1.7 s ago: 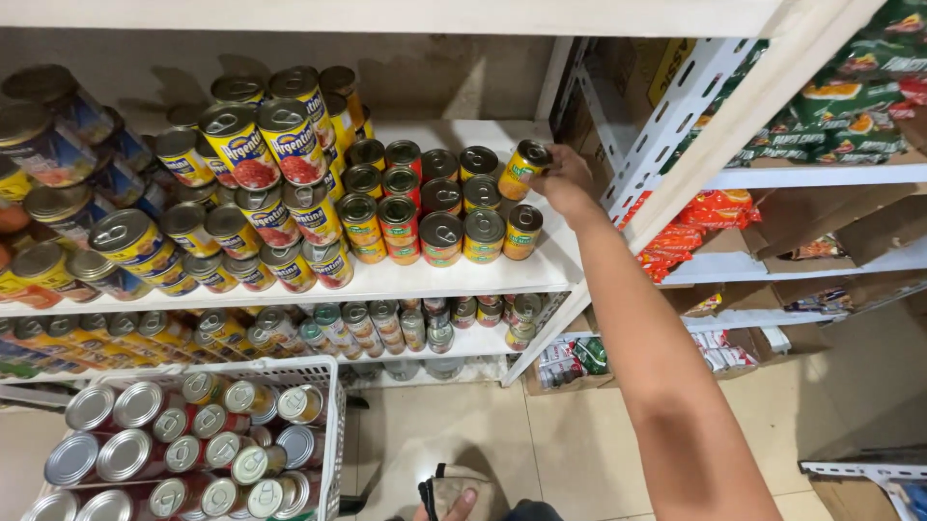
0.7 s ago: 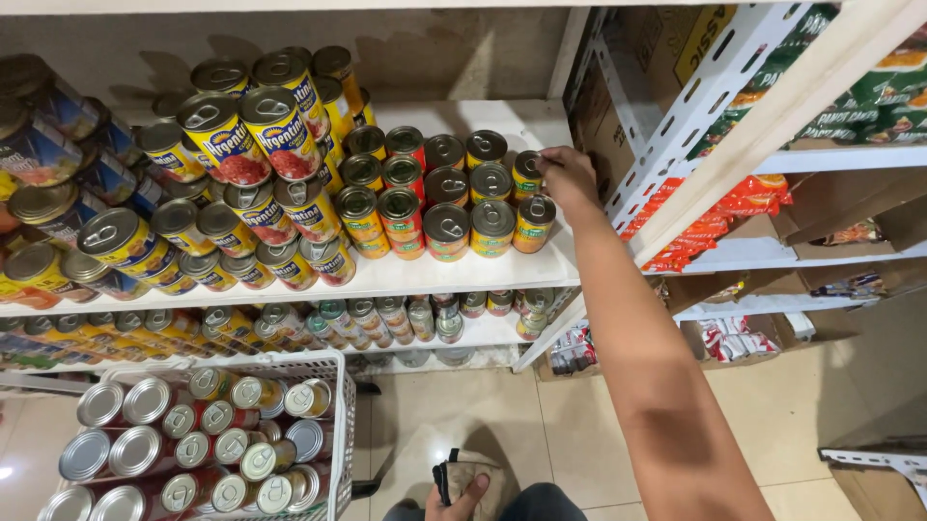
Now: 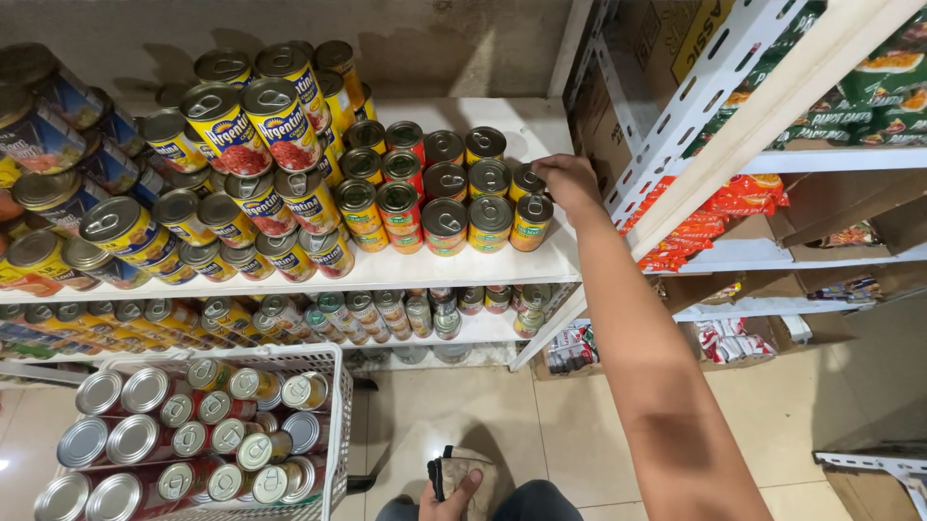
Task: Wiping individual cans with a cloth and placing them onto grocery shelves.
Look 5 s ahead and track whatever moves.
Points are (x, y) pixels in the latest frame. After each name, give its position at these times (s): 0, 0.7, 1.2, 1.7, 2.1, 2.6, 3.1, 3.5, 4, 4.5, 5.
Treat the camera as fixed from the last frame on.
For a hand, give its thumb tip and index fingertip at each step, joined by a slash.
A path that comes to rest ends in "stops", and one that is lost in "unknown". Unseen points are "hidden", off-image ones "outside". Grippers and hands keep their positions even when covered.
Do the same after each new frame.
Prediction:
beige cloth with black trim: (463, 478) (461, 473) (393, 483) outside outside (426, 420) (462, 402) (418, 391) (402, 391) (416, 406) (450, 386)
yellow can with green logo: (303, 392) (303, 392) (303, 392) (314, 369) (279, 372) (397, 501) (398, 514) outside outside outside outside
left hand: (474, 477)/(474, 468) (464, 468)/(463, 465) (396, 463)/(397, 464) (312, 520)/outside (300, 505)/(313, 503) (447, 426)/(408, 410) (473, 402)/(460, 387) (440, 397)/(417, 383) (431, 392)/(391, 382) (440, 416)/(421, 399) (476, 400)/(443, 372)
right hand: (540, 169)/(533, 166) (560, 215)/(552, 196) (405, 389)/(412, 396) (364, 368)/(377, 332) (372, 344)/(382, 331) (482, 407)/(464, 399) (548, 371)/(502, 361) (505, 404)/(475, 390) (483, 405)/(450, 401) (493, 417)/(460, 393) (541, 396)/(506, 376)

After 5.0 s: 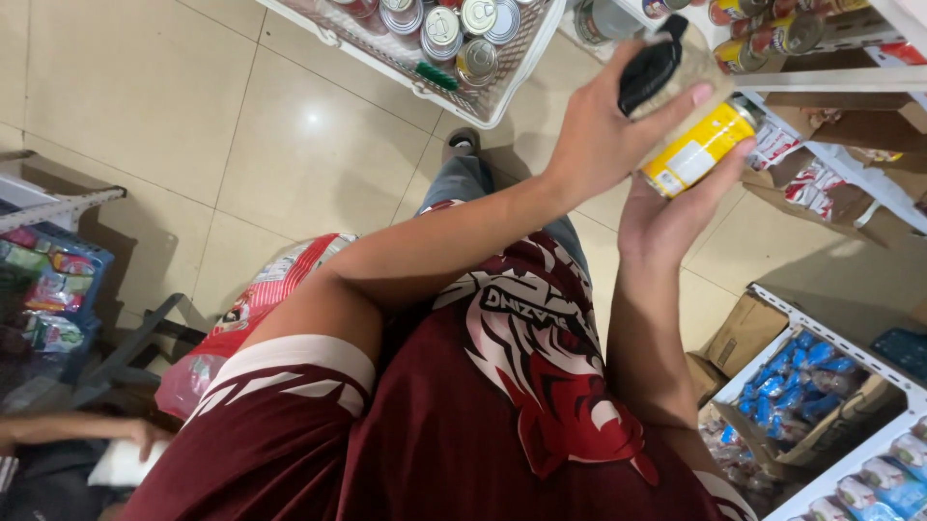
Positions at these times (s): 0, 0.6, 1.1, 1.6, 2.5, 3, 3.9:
beige cloth with black trim: (669, 72) (663, 94) (682, 98) (635, 90) (605, 16) (557, 35) (770, 44)
yellow can with green logo: (701, 146) (708, 150) (732, 152) (699, 132) (651, 95) (642, 73) (844, 77)
left hand: (699, 107)/(666, 51) (696, 125)/(667, 76) (710, 123)/(686, 91) (671, 111)/(638, 88) (665, 28)/(621, 6) (604, 43)/(573, 10) (822, 60)/(786, 21)
right hand: (749, 151)/(711, 108) (750, 151)/(704, 95) (773, 156)/(731, 103) (733, 134)/(704, 94) (667, 113)/(650, 87) (639, 73)/(656, 50) (818, 87)/(836, 52)

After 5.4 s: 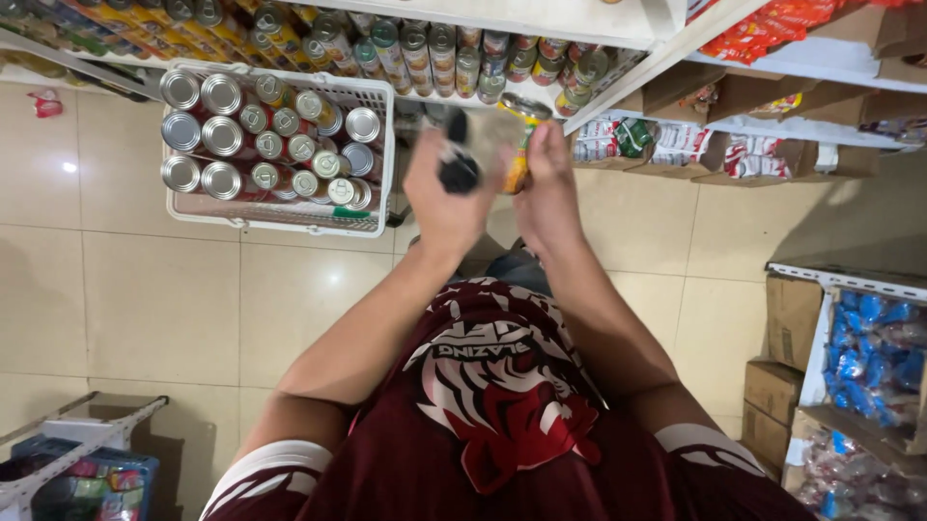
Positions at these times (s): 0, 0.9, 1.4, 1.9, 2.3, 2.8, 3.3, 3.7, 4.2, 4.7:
beige cloth with black trim: (475, 148) (500, 170) (496, 163) (514, 181) (501, 188) (492, 123) (508, 195) (523, 210) (462, 144) (494, 198)
yellow can with green logo: (519, 140) (530, 119) (527, 169) (521, 162) (516, 156) (527, 156) (526, 126) (523, 134) (551, 118) (603, 74)
left hand: (504, 142)/(469, 136) (517, 177)/(491, 147) (521, 189)/(507, 123) (530, 195)/(521, 140) (519, 195)/(505, 142) (511, 140)/(485, 101) (519, 197)/(502, 159) (528, 193)/(519, 170) (492, 150)/(467, 139) (506, 206)/(508, 183)
right hand: (548, 134)/(532, 117) (567, 121)/(551, 116) (483, 200)/(504, 130) (475, 179)/(500, 122) (471, 185)/(508, 120) (494, 180)/(526, 118) (573, 112)/(535, 109) (557, 112)/(506, 124) (583, 92)/(547, 90) (629, 66)/(597, 28)

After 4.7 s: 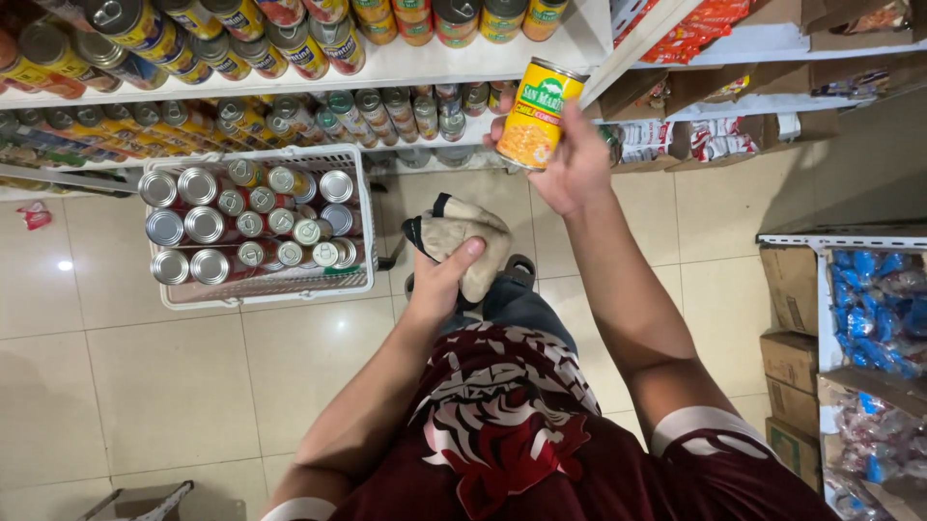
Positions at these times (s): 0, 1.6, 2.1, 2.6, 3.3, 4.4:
beige cloth with black trim: (463, 240) hidden hidden (468, 243) (363, 289) (230, 344)
yellow can with green logo: (540, 113) outside outside outside hidden hidden
yellow can with green logo: (288, 182) (288, 182) (288, 182) (288, 182) (288, 182) (227, 176)
right hand: (560, 104)/(527, 74) outside outside outside (376, 159)/(365, 151) (296, 169)/(290, 139)

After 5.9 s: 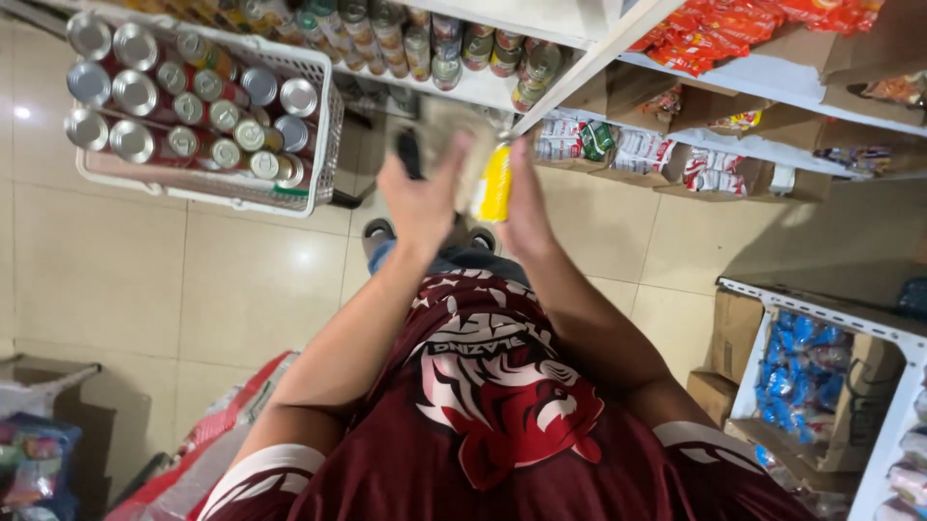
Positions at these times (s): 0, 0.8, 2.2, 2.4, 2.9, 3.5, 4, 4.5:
beige cloth with black trim: (442, 145) (220, 131) (269, 106) (306, 132) (299, 142) (270, 140) stops
yellow can with green logo: (495, 181) (306, 151) (334, 145) (359, 117) (358, 121) (326, 127) (318, 116) (318, 131)
left hand: (470, 138)/(438, 137) (243, 114)/(227, 108) (300, 102)/(270, 87) (347, 133)/(305, 102) (343, 138)/(295, 105) (308, 134)/(261, 106) (312, 139)/(263, 111) (320, 138)/(268, 108)
right hand: (521, 139)/(488, 139) (340, 147)/(339, 125) (380, 122)/(375, 99) (398, 108)/(395, 84) (403, 121)/(405, 90) (343, 119)/(359, 81) (372, 114)/(366, 76) (367, 122)/(365, 84)

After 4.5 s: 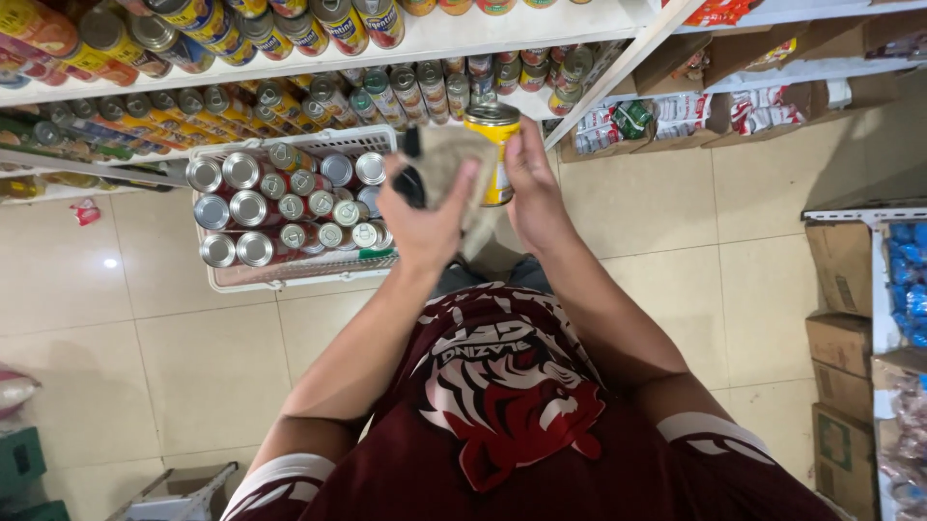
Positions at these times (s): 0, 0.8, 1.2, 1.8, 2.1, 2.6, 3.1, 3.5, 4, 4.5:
beige cloth with black trim: (442, 171) (447, 157) (442, 152) (453, 184) (398, 130) (405, 117) (412, 116) (441, 114) (430, 110) (415, 119)
yellow can with green logo: (491, 151) (506, 148) (508, 149) (475, 127) (471, 154) (474, 148) (477, 150) (478, 152) (480, 144) (475, 152)
left hand: (483, 159)/(433, 148) (488, 144)/(453, 155) (488, 136)/(447, 135) (494, 165)/(449, 155) (440, 116)/(399, 122) (444, 112)/(405, 113) (449, 114)/(416, 109) (463, 134)/(427, 92) (454, 128)/(412, 94) (450, 131)/(403, 95)
right hand: (517, 135)/(498, 106) (543, 103)/(516, 87) (524, 112)/(501, 95) (499, 115)/(481, 86) (490, 127)/(475, 102) (505, 124)/(481, 111) (477, 166)/(490, 103) (458, 185)/(469, 116) (463, 179)/(477, 112) (453, 182)/(472, 115)

